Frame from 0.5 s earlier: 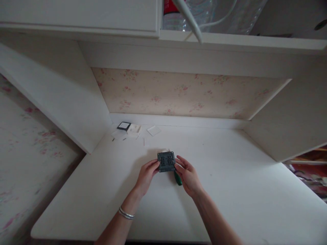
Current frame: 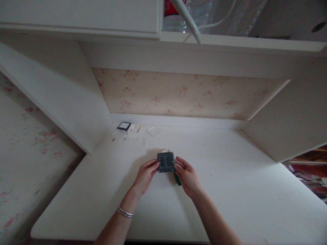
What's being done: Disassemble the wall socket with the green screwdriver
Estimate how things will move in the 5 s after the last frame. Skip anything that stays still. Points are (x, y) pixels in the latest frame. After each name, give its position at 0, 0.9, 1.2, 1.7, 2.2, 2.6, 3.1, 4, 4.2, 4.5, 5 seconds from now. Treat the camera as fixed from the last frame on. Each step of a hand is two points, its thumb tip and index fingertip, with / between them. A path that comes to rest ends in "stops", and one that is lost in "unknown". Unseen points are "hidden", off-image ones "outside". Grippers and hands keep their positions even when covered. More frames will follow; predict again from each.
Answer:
dark gray socket module: (166, 162) (165, 163) (164, 165) (163, 164) (163, 164) (164, 167) (164, 167) (148, 168) (145, 167) (140, 172) (136, 173)
left hand: (159, 163)/(160, 159) (161, 165)/(161, 162) (161, 166)/(161, 165) (159, 163)/(160, 163) (157, 163)/(156, 164) (144, 154)/(145, 153) (145, 156)/(147, 154) (147, 170)/(148, 166) (142, 170)/(144, 170) (137, 175)/(139, 174) (133, 177)/(135, 176)
right hand: (175, 165)/(176, 158) (173, 164)/(172, 158) (171, 164)/(170, 162) (170, 163)/(169, 163) (169, 163)/(169, 163) (170, 164)/(169, 164) (170, 164)/(170, 164) (154, 164)/(150, 163) (153, 153)/(151, 153) (146, 151)/(146, 153) (147, 152)/(146, 151)

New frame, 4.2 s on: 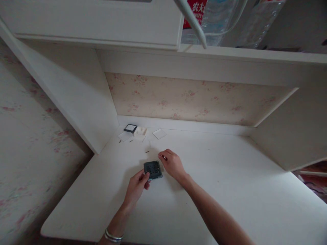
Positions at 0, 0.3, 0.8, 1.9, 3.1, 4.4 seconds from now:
dark gray socket module: (153, 169) (148, 175) (144, 176) (150, 172) (165, 151) (165, 151)
green screwdriver: (184, 180) (184, 180) (184, 180) (184, 180) (184, 180) (116, 182)
white socket back box: (171, 157) (171, 157) (171, 157) (160, 137) stops
left hand: (150, 173)/(152, 173) (145, 178)/(146, 177) (141, 179)/(143, 179) (147, 175)/(148, 174) (160, 167)/(157, 170) (116, 183)/(115, 176)
right hand: (161, 156)/(158, 156) (153, 154)/(153, 156) (154, 155)/(153, 154) (164, 143)/(166, 141) (190, 182)/(190, 183) (186, 198)/(183, 203)

